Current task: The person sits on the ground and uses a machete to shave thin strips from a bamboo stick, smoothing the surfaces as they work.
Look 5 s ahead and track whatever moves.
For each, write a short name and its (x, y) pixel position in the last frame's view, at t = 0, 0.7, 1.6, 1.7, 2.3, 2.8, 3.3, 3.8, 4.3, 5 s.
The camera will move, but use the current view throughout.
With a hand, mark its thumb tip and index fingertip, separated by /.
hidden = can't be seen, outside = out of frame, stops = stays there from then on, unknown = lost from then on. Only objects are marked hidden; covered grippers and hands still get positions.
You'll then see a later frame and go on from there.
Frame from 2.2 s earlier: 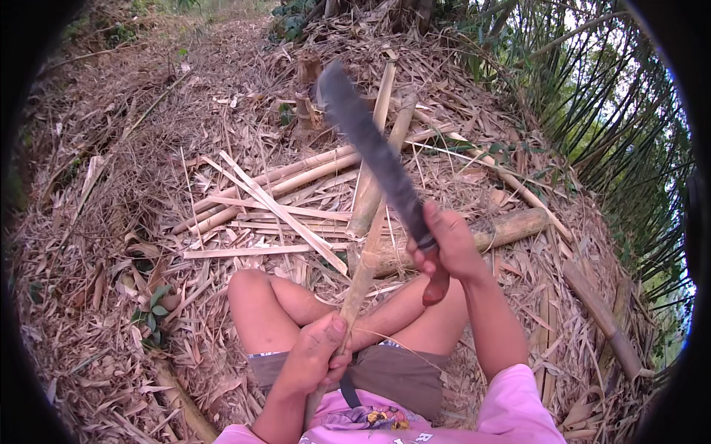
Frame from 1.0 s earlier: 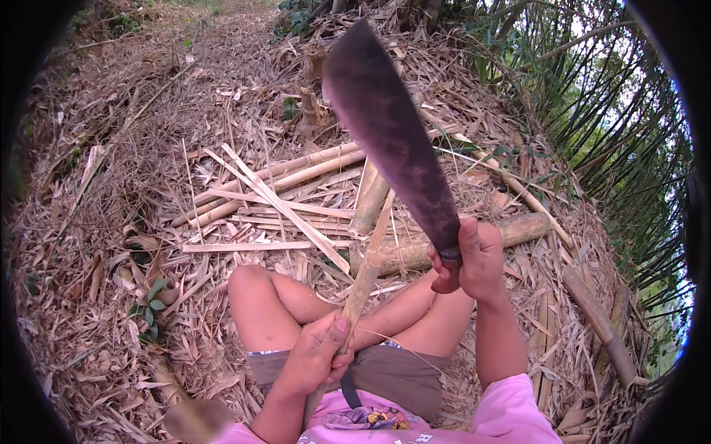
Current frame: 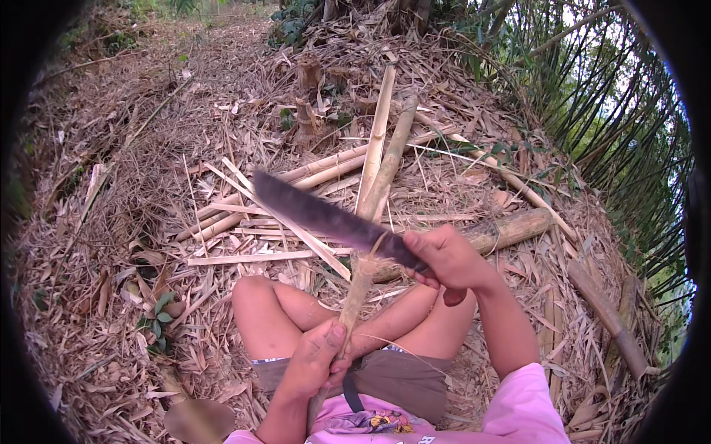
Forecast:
machete with dark blade and wooden handle: (353, 231) (334, 223) (354, 243) (357, 243) (404, 180) (360, 246) (378, 245) (372, 256) (352, 257) (371, 228)
flat split bamboo stick: (352, 303) (347, 303) (356, 308) (359, 306) (349, 305) (347, 308) (351, 312) (343, 315) (334, 313) (337, 311)
left hand: (339, 325)/(348, 349) (334, 325)/(342, 348) (336, 328)/(348, 353) (339, 329)/(351, 354) (334, 323)/(345, 351) (328, 322)/(339, 351) (331, 327)/(339, 355) (327, 325)/(330, 355) (320, 329)/(322, 361) (321, 324)/(326, 356)
right hand: (407, 232)/(410, 271) (400, 244)/(406, 258) (403, 282)/(408, 283) (403, 278)/(411, 280) (431, 226)/(434, 226) (383, 302)/(386, 300) (378, 309)/(377, 309) (379, 329)/(374, 325) (362, 328)/(363, 318) (412, 279)/(417, 260)

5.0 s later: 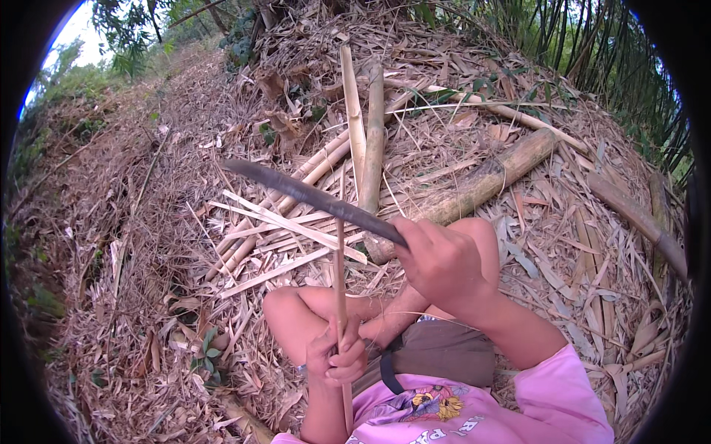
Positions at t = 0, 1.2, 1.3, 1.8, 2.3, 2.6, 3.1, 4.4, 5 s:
machete with dark blade and wooden handle: (342, 211) (365, 177) (377, 171) (333, 223) (358, 162) (327, 225) (328, 202) (333, 279) (325, 252)
flat split bamboo stick: (340, 300) (348, 294) (353, 295) (352, 295) (353, 293) (357, 297) (352, 295) (343, 303) (346, 300)
left hand: (329, 316)/(340, 346) (333, 316)/(355, 340) (339, 316)/(359, 340) (342, 315)/(359, 338) (341, 315)/(359, 338) (344, 317)/(364, 343) (341, 318)/(359, 341) (333, 314)/(352, 334) (339, 319)/(356, 338)
right hand: (402, 247)/(399, 227) (413, 230)/(410, 258) (410, 227)/(410, 259) (388, 224)/(407, 257) (396, 205)/(410, 247) (380, 233)/(405, 263) (383, 228)/(399, 251) (391, 269)/(392, 248) (379, 251)/(387, 241)

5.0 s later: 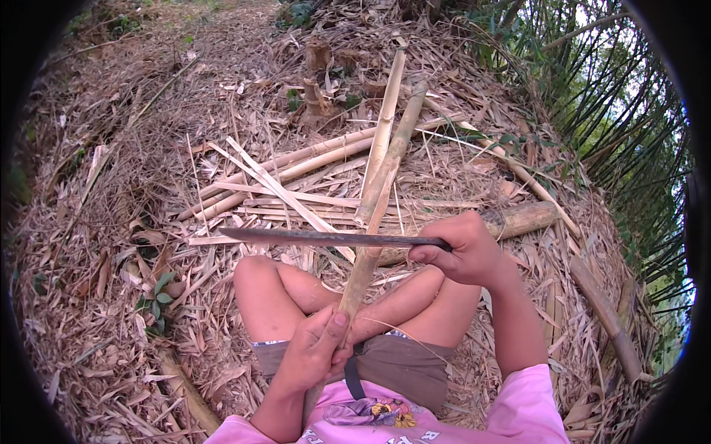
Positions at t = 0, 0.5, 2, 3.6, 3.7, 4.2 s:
machete with dark blade and wooden handle: (350, 240) (355, 237) (364, 236) (335, 226) (335, 235) (346, 220)
flat split bamboo stick: (352, 295) (355, 296) (362, 298) (335, 289) (335, 289) (319, 287)
left hand: (342, 312)/(348, 336) (341, 313)/(348, 340) (348, 317)/(355, 342) (348, 313)/(346, 315) (349, 316)/(346, 315) (333, 303)/(338, 309)
right hand: (407, 258)/(413, 251) (413, 256)/(414, 251) (415, 262)/(423, 259) (385, 257)/(394, 254) (383, 253)/(394, 250) (399, 214)/(408, 215)

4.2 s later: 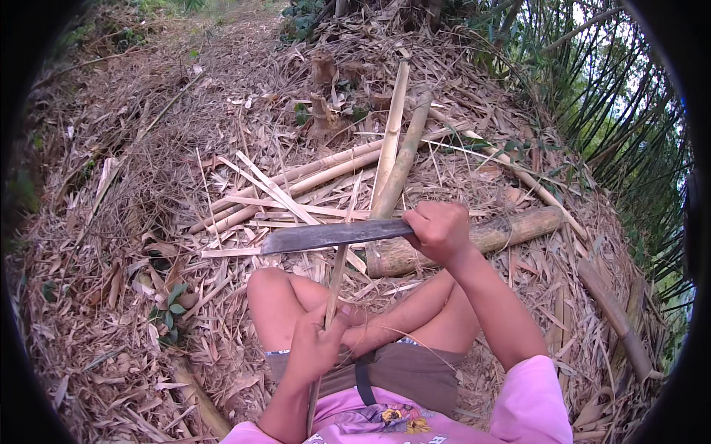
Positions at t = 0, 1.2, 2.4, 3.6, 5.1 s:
machete with dark blade and wooden handle: (358, 232) (389, 193) (406, 208) (452, 159) (377, 245)
flat split bamboo stick: (333, 296) (305, 276) (360, 284) (361, 289) (359, 298)
left hand: (348, 311)/(352, 317) (303, 267)/(326, 287) (363, 311)/(361, 313) stops
right hand: (409, 224)/(418, 225) (414, 249)/(396, 257) (451, 230)/(449, 262) (480, 188)/(467, 226) (417, 255)/(439, 250)

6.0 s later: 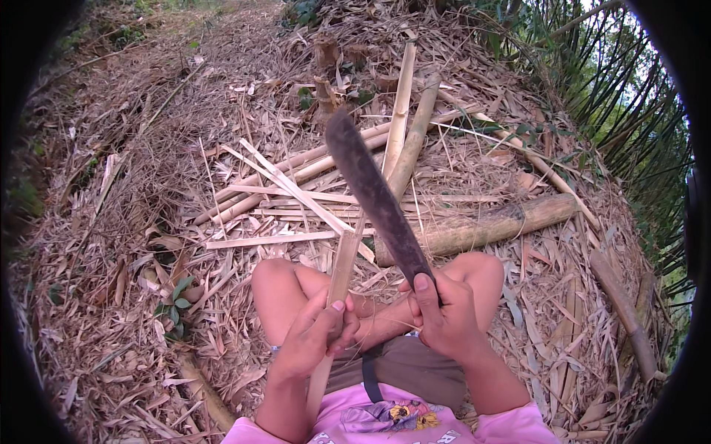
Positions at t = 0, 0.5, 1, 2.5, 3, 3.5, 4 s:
machete with dark blade and wooden handle: (387, 220) (442, 172) (395, 216) (397, 235) (459, 180) (432, 207) (398, 239)
flat split bamboo stick: (337, 300) (351, 297) (350, 300) (368, 304) (373, 309) (378, 309) (370, 306)
left hand: (336, 296)/(351, 304) (355, 309)/(359, 314) (355, 310)/(356, 319) (375, 326)/(370, 322) (380, 333)/(372, 330) (377, 334)/(370, 332) (372, 323)/(366, 321)
right hand: (411, 284)/(408, 290) (471, 216)/(442, 249) (437, 241)/(430, 275) (440, 263)/(444, 292) (470, 248)/(461, 273) (464, 258)/(467, 297) (450, 264)/(454, 285)

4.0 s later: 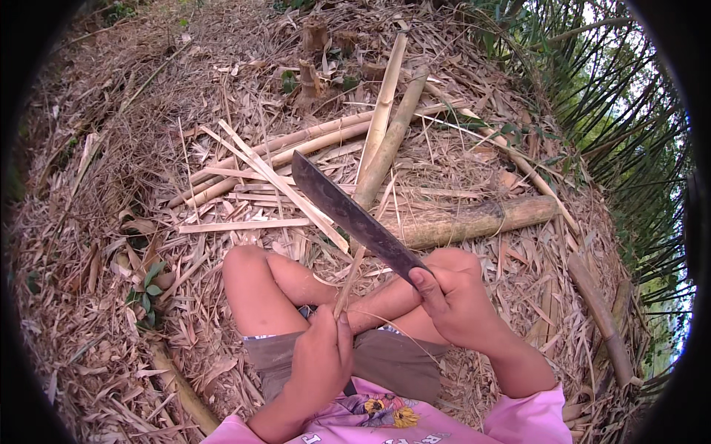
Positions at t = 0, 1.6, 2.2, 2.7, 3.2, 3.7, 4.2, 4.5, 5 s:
machete with dark blade and wooden handle: (372, 235) (366, 240) (352, 245) (324, 255) (300, 264) (339, 276) (367, 285) (384, 294) (383, 286)
flat split bamboo stick: (341, 303) (340, 308) (334, 300) (323, 304) (305, 303) (304, 301) (324, 314) (325, 323) (356, 314)
left hand: (343, 321)/(337, 319) (343, 327)/(340, 328) (335, 314)/(342, 325) (322, 305)/(340, 309) (302, 283)/(317, 306) (311, 279)/(316, 309) (329, 296)/(343, 303) (344, 287)/(358, 290) (366, 306)/(373, 308)
right hand: (427, 265)/(430, 286) (406, 292)/(412, 300) (388, 292)/(402, 286) (373, 292)/(376, 258) (321, 282)/(375, 260) (455, 162)/(460, 188) (384, 319)/(364, 337) (384, 333)/(360, 339) (401, 333)/(386, 332)

